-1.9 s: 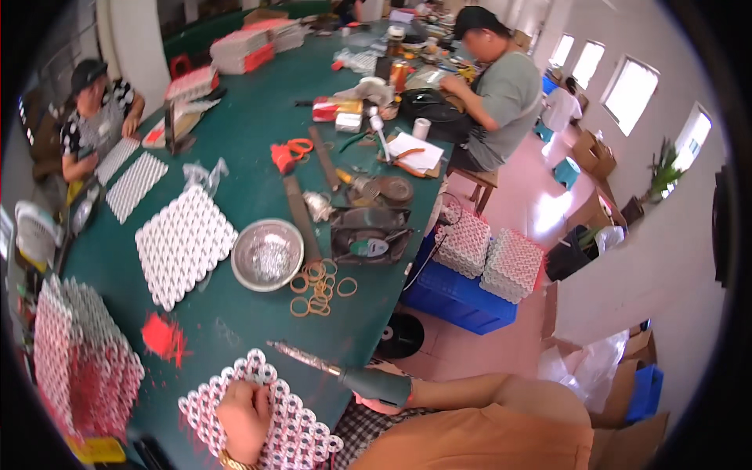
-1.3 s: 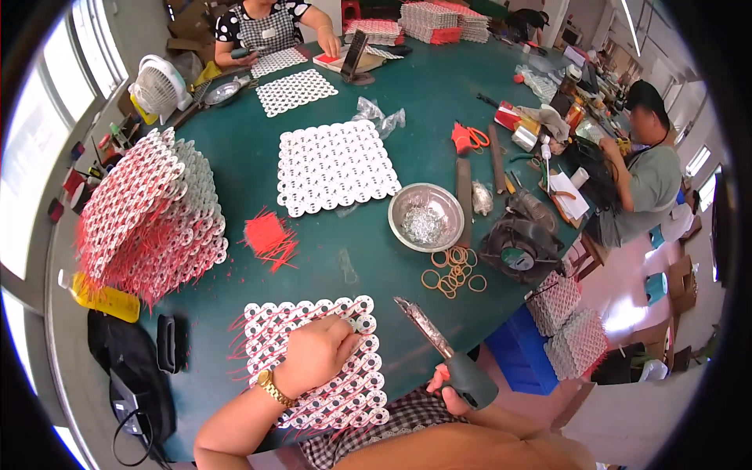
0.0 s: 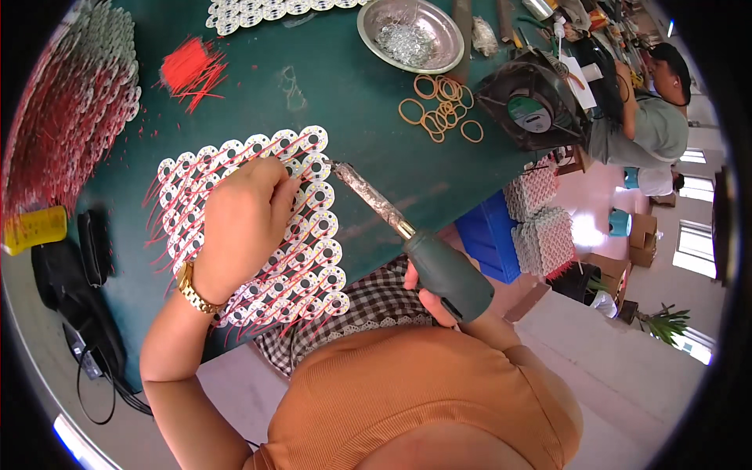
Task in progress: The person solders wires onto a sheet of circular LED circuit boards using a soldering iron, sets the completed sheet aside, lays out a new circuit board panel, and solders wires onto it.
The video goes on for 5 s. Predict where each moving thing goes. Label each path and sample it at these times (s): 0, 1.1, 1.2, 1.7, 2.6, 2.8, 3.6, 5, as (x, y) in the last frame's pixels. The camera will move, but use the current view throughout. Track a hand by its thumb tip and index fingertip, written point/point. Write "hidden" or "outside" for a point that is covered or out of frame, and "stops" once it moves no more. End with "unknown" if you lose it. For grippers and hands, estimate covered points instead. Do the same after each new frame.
soldering gun with dark green handle: (423, 249) (409, 237) (409, 238) (411, 242) (415, 237) (430, 240) (424, 247) (426, 250)
left hand: (290, 181)/(281, 183) (287, 181)/(277, 183) (288, 181)/(276, 184) (290, 178)/(280, 182) (294, 178)/(277, 183) (294, 177)/(276, 182) (302, 182)/(292, 184) (309, 179)/(292, 187)
right hand: (413, 287)/(406, 256) (399, 280)/(401, 269) (400, 275)/(404, 273) (418, 268)/(408, 253) (408, 269)/(407, 254) (410, 271)/(411, 262) (410, 283)/(410, 254) (413, 285)/(409, 253)

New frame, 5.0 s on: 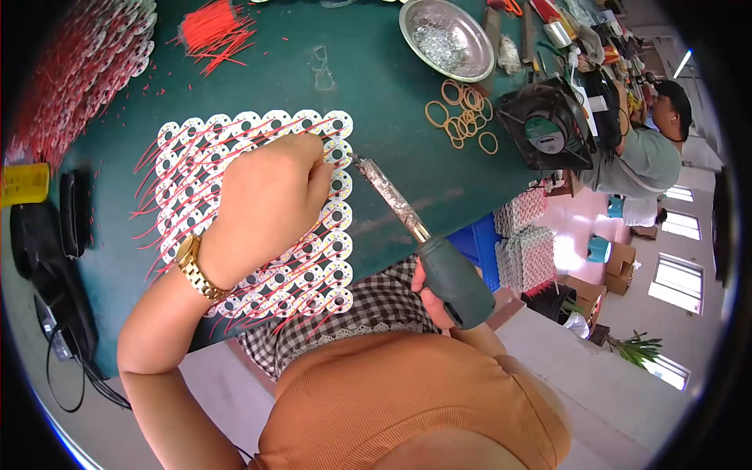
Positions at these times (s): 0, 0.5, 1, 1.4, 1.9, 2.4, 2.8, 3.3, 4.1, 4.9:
soldering gun with dark green handle: (435, 255) (471, 208) (466, 217) (475, 209) (513, 166) (505, 167) (506, 177) (499, 186) (532, 194) (464, 180)
white LED board panel covered in red wires: (251, 216) (251, 216) (251, 216) (251, 216) (209, 219) hidden hidden hidden hidden hidden
white panel of circular LED boards: outside outside outside outside outside outside outside outside (328, 206) (336, 153)
single red wire: hidden hidden (401, 274) (390, 266) (428, 216) (422, 219) (428, 234) (422, 239) (446, 234) (397, 259)
left hand: (326, 167)/(308, 173) (380, 275)/(362, 267) (396, 284)/(377, 281) (376, 315)/(371, 278) (267, 340)/(295, 291) unknown
right hand: (420, 289)/(416, 256) (432, 270)/(434, 231) (400, 275)/(420, 230) (414, 256)/(433, 219) (460, 206)/(476, 172) (455, 207)/(469, 173) (462, 213)/(474, 175) (445, 226)/(461, 187) (471, 230)/(495, 201) (414, 242)/(425, 201)

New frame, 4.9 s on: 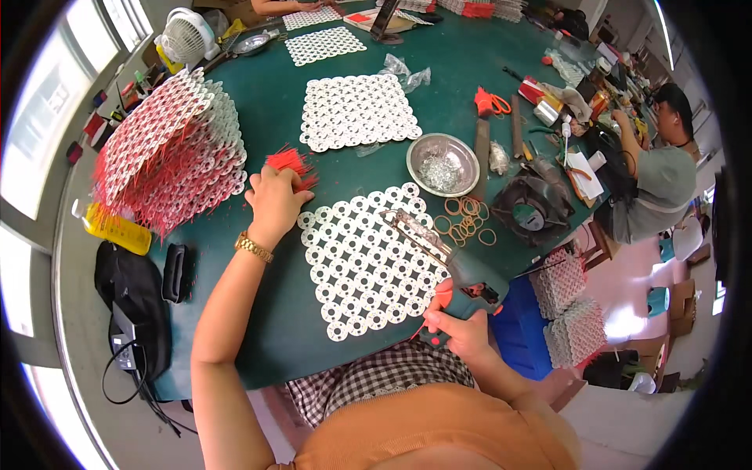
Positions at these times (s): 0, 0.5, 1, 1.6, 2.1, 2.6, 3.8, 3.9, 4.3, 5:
soldering gun with dark green handle: (464, 268) (459, 267) (441, 272) (437, 267) (443, 275) (458, 271) (449, 322) (441, 332) (439, 354) (436, 358)
small bunch of red wires: (286, 179) (294, 186) (275, 175) (249, 208) (256, 209) (266, 208) (305, 282) (315, 305) (320, 329) (327, 325)
left hand: (306, 198)/(296, 186) (298, 201)/(295, 197) (284, 188)/(285, 184) (253, 208)/(251, 210) (265, 214)/(261, 213) (270, 217)/(269, 219) (303, 292)/(298, 291) (309, 313)/(305, 312) (313, 338)/(312, 340) (324, 334)/(320, 334)
right hand: (431, 317)/(439, 287) (430, 318)/(435, 287) (420, 321)/(421, 294) (417, 320)/(419, 293) (419, 325)/(423, 298) (431, 322)/(436, 290) (431, 356)/(428, 335) (424, 362)/(423, 345) (435, 384)/(426, 375) (431, 386)/(427, 362)

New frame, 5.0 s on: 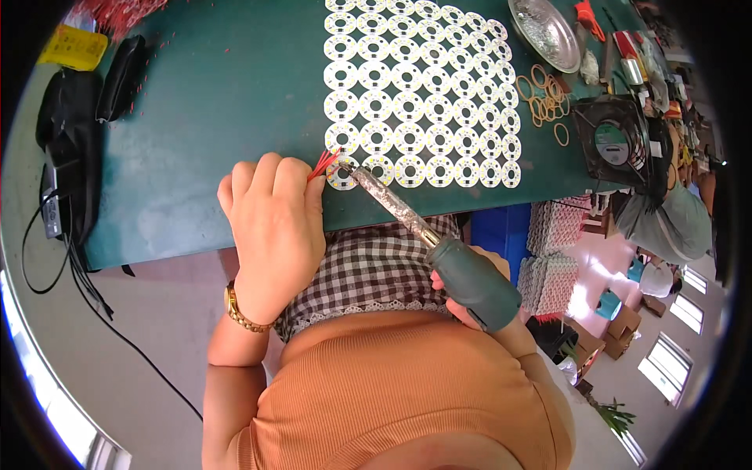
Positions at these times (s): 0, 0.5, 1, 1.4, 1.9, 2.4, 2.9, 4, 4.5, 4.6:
soldering gun with dark green handle: (451, 257) (478, 265) (477, 257) (460, 255) (451, 260) (446, 263) (487, 250) (458, 270) (461, 274) (477, 271)
small bunch of red wires: (321, 167) (326, 166) (315, 176) (346, 212) (351, 209) (349, 207) (351, 207) (330, 188) stops
left hand: (312, 181)/(307, 180) (314, 182)/(307, 181) (301, 190)/(296, 187) (317, 213)/(318, 211) (319, 208)/(325, 202) (317, 208)/(325, 203) (323, 205)/(325, 203) (317, 198)/(308, 206) stops
right hand: (435, 294)/(437, 258) (447, 270)/(452, 272) (458, 297)/(444, 257) (436, 298)/(434, 264) (437, 279)/(436, 266) (439, 294)/(439, 272) (461, 250)/(449, 258) (443, 298)/(452, 271) stops

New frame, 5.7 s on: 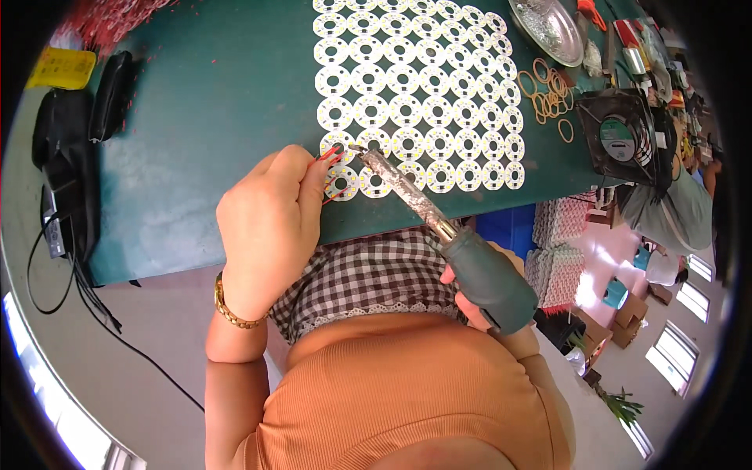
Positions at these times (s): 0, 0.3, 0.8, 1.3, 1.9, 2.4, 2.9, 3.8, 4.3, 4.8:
soldering gun with dark green handle: (466, 250) (457, 253) (454, 259) (478, 251) (467, 249) (467, 249) (488, 249) (459, 242) (453, 245) (471, 240)
small bunch of red wires: (329, 156) (331, 159) (332, 157) (287, 154) (328, 161) (330, 162) (331, 160) (313, 149) stops
left hand: (319, 164)/(305, 179) (323, 165)/(306, 182) (317, 165)/(302, 183) (284, 170)/(275, 182) (315, 168)/(303, 187) (322, 171)/(306, 186) (322, 172)/(306, 185) (308, 157)/(298, 169) stops
right hand: (439, 277)/(443, 250) (436, 286)/(448, 260) (449, 270)/(451, 256) (447, 271)/(450, 255) (447, 281)/(452, 256) (445, 289)/(453, 265) (452, 282)/(463, 267) (436, 273)/(435, 242) (437, 262)/(441, 251) (449, 265)/(445, 247)

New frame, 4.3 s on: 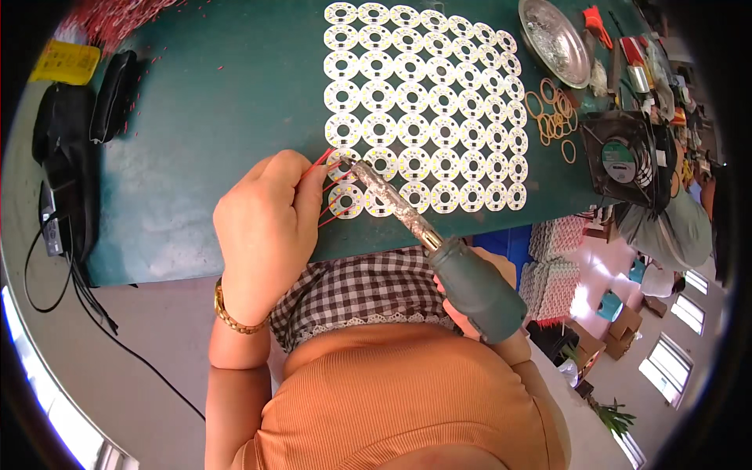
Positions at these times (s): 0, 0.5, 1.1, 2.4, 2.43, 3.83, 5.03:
soldering gun with dark green handle: (452, 260) (470, 257) (462, 234) (469, 245) (472, 246) (459, 231) (503, 211)
small bunch of red wires: (320, 162) (319, 162) (322, 130) (327, 135) (329, 133) (329, 126) (328, 127)
left hand: (312, 167)/(301, 181) (313, 172)/(301, 185) (319, 142)/(304, 158) (324, 142)/(308, 157) (323, 141)/(308, 157) (324, 131)/(303, 152) (319, 135)/(299, 150)
right hand: (436, 277)/(440, 266) (447, 280)/(445, 263) (444, 279)/(446, 242) (446, 273)/(447, 257) (447, 272)/(449, 255) (440, 273)/(442, 252) (497, 265)/(455, 232)

